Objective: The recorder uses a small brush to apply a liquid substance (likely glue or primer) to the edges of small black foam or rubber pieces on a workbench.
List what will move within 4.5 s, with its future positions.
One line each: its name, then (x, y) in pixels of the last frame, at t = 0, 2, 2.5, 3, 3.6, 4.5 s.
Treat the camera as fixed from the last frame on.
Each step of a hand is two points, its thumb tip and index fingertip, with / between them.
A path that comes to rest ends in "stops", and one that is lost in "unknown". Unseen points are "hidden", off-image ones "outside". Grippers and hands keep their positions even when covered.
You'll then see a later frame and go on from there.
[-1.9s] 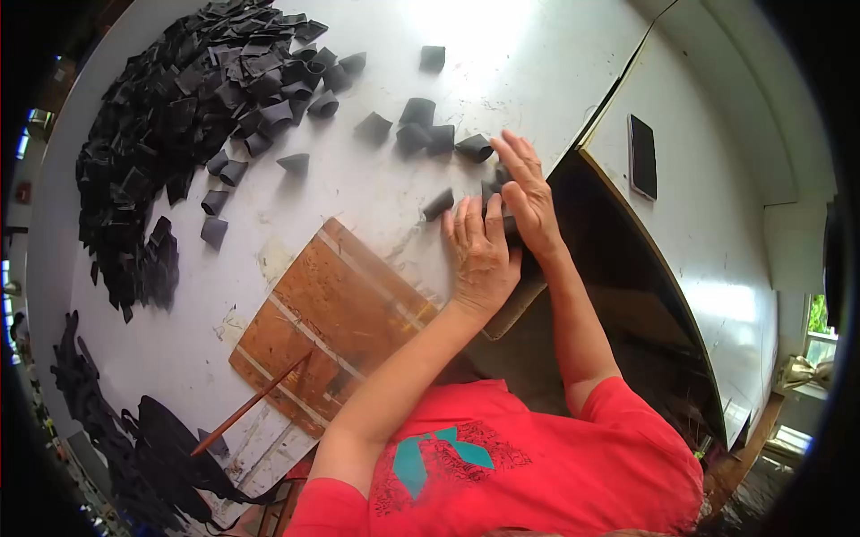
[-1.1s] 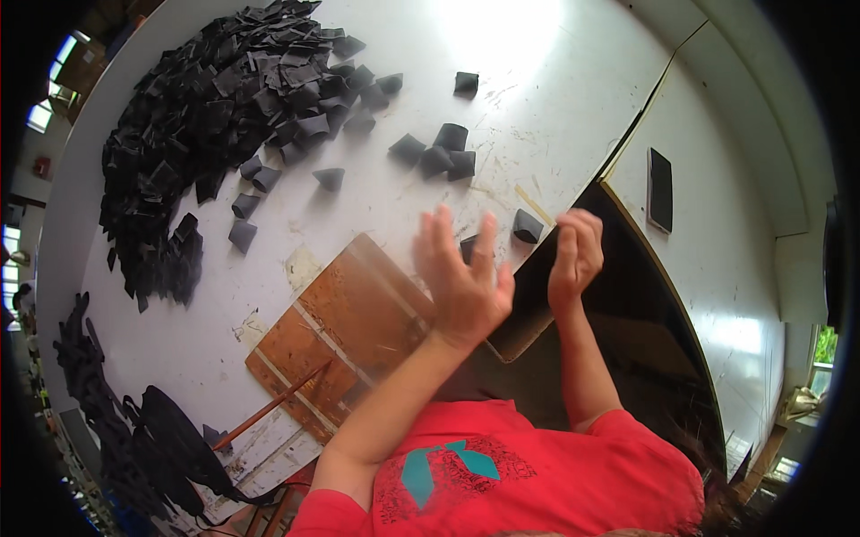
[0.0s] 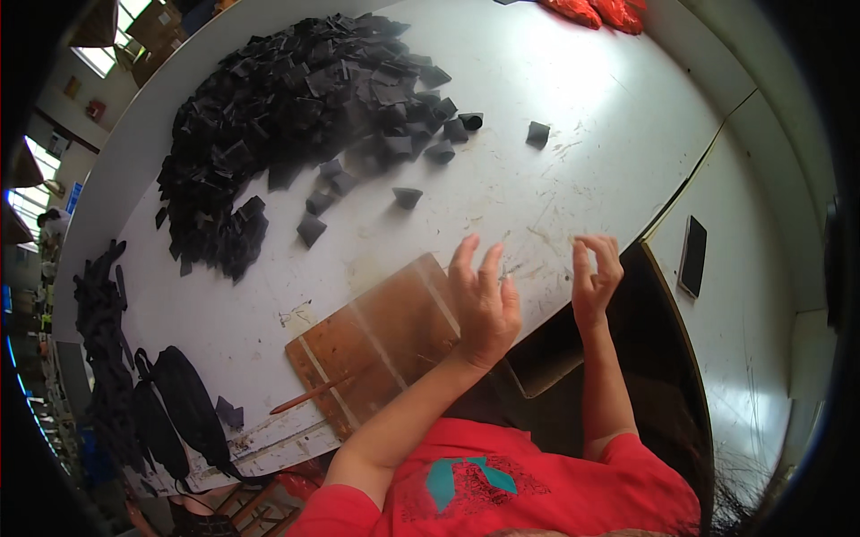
large bunch of black fabric loops: (390, 150) (390, 150) (496, 205) (502, 208) (484, 212) (586, 300)
left hand: (507, 279)/(496, 246) (417, 374)/(417, 362) (415, 374)/(414, 363) (420, 383)/(420, 369) (491, 257)/(435, 185) (580, 330)/(591, 303)
right hand: (580, 245)/(579, 243) (321, 195)/(332, 152) (437, 204)/(428, 176) (470, 152)/(474, 147) (474, 184)/(463, 152) (585, 322)/(595, 293)

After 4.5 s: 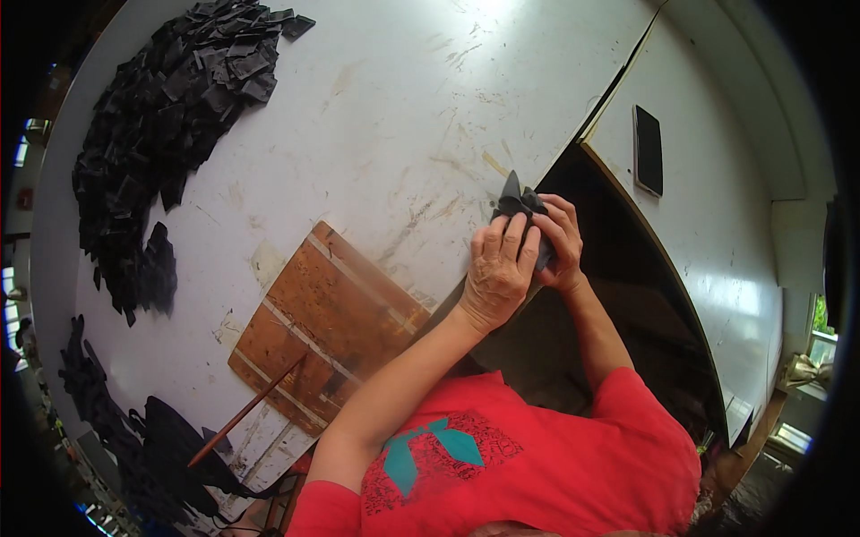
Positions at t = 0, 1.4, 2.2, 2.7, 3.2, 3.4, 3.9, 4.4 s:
batch of flat black fabric pieces: (157, 268) (151, 271) (177, 322) (209, 332) (219, 377) (247, 366) (190, 428) (190, 428)
small black fabric sleeve: hidden hidden hidden hidden hidden hidden (306, 431) (325, 423)
left hand: (523, 258)/(528, 226) (168, 264)/(127, 263) (170, 294)/(152, 288) (226, 317)/(209, 299) (232, 327)/(209, 315) (234, 286)/(223, 280) (291, 423)/(282, 407) (309, 424)/(309, 416)
right hand: (528, 246)/(531, 213) (485, 230)/(476, 225) (480, 319)/(493, 327) (482, 328)/(486, 324) (483, 348)/(484, 334) (461, 371)/(465, 356) (295, 413)/(294, 396) (306, 393)/(310, 397)

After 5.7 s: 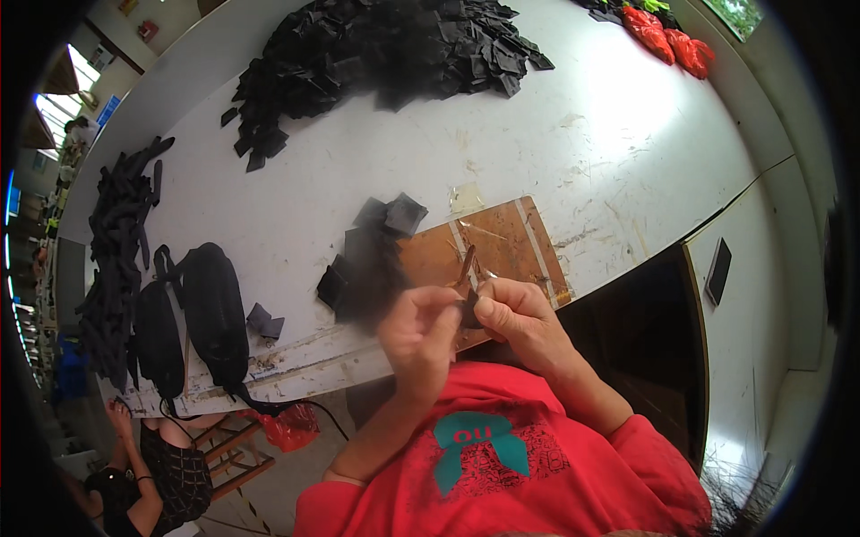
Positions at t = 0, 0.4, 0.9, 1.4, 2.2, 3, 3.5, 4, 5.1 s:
small black fabric sleeve: (470, 309) (460, 265) (444, 255) (444, 260) (500, 180) stops
small black fabric sleeve: hidden hidden hidden hidden (405, 212) (486, 304) (464, 313) (471, 299) (487, 263)
left hand: (448, 310)/(445, 291) (433, 263)/(440, 234) (404, 262)/(413, 243) (415, 259)/(420, 246) (395, 216)/(390, 210) (441, 309)/(452, 306) (454, 310)/(455, 313) (453, 303)/(448, 294) (437, 241)/(443, 216)
right hand: (480, 298)/(486, 323) (467, 231)/(467, 262) (463, 274)/(478, 241) (463, 267)/(476, 255) (496, 265)/(500, 258) (482, 298)/(472, 298) (474, 301)/(488, 283) (483, 297)/(484, 289) (466, 214)/(473, 255)

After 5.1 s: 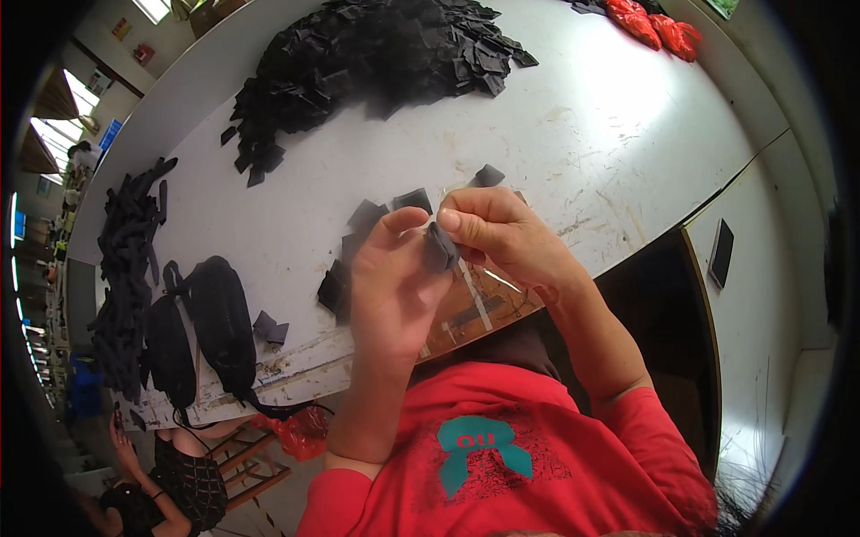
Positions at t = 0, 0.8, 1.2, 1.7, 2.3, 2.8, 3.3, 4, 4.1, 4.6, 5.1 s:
small black fabric sleeve: (441, 246) (423, 249) (423, 239) (429, 252) (426, 249) (517, 157) (550, 152) stops
small black fabric sleeve: (411, 201) (411, 201) (411, 201) (411, 201) (411, 201) (405, 197) (459, 305) (458, 295) (456, 304) (462, 315) (446, 261)
left hand: (415, 237)/(422, 214) (389, 261)/(394, 241) (423, 249)/(424, 243) (396, 262)/(424, 246) (395, 236)/(414, 240) (401, 205)/(390, 195) (424, 314)/(429, 292) (452, 315)/(452, 311) (461, 316)/(460, 313) (451, 313)/(444, 301) (416, 252)/(423, 234)
right hand: (443, 210)/(454, 249) (447, 265)/(454, 248) (448, 261)/(452, 241) (452, 260)/(448, 238) (451, 246)/(451, 233) (513, 194)/(521, 200) (473, 280)/(464, 292) (470, 305)/(475, 290) (473, 321)/(473, 304) (477, 303)/(475, 305) (443, 224)/(454, 257)

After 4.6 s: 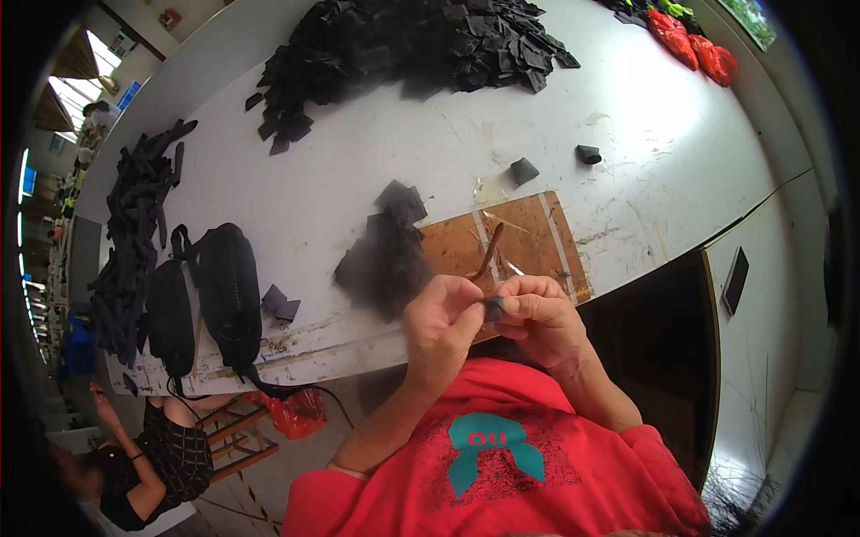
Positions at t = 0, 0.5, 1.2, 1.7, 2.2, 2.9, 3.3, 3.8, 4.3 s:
small black fabric sleeve: (492, 309) (487, 252) (469, 239) (587, 134) (551, 163) stops
small black fabric sleeve: hidden hidden hidden hidden hidden (454, 284) (458, 272) (458, 264) (463, 255)
left hand: (480, 306)/(475, 293) (458, 238)/(467, 221) (426, 238)/(436, 225) (376, 278)/(366, 265) (389, 286)/(392, 279) (442, 304)/(442, 298) (453, 301)/(456, 299) (436, 302)/(436, 299) (460, 276)/(456, 265)
right hand: (509, 299)/(507, 300) (493, 212)/(497, 248) (502, 248)/(507, 230) (597, 164)/(576, 175) (454, 306)/(452, 308) (459, 298)/(464, 305) (475, 289)/(469, 299) (467, 288)/(486, 286) (492, 295)/(496, 293)

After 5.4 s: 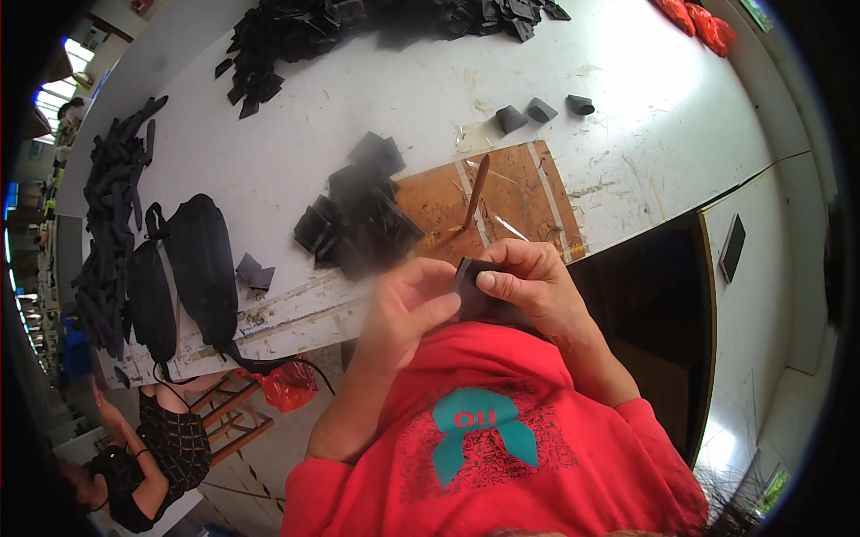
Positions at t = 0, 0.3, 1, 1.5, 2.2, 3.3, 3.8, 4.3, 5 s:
small black fabric sleeve: (474, 287) (476, 312) (469, 307) (456, 283) (467, 254) (455, 250) (477, 259) (462, 183) (450, 180)
left hand: (451, 286)/(451, 269) (455, 294)/(460, 292) (450, 300)/(457, 296) (438, 292)/(439, 288) (457, 279)/(461, 268) (441, 268)/(436, 251) (437, 238)/(443, 213) (425, 172)/(430, 149) (423, 175)/(432, 153)
right hand: (481, 281)/(477, 278) (481, 298)/(476, 294) (467, 297)/(468, 289) (465, 287)/(468, 277) (472, 280)/(473, 269) (472, 265)/(473, 255) (499, 222)/(500, 256) (470, 138)/(478, 182) (461, 212)/(485, 163)

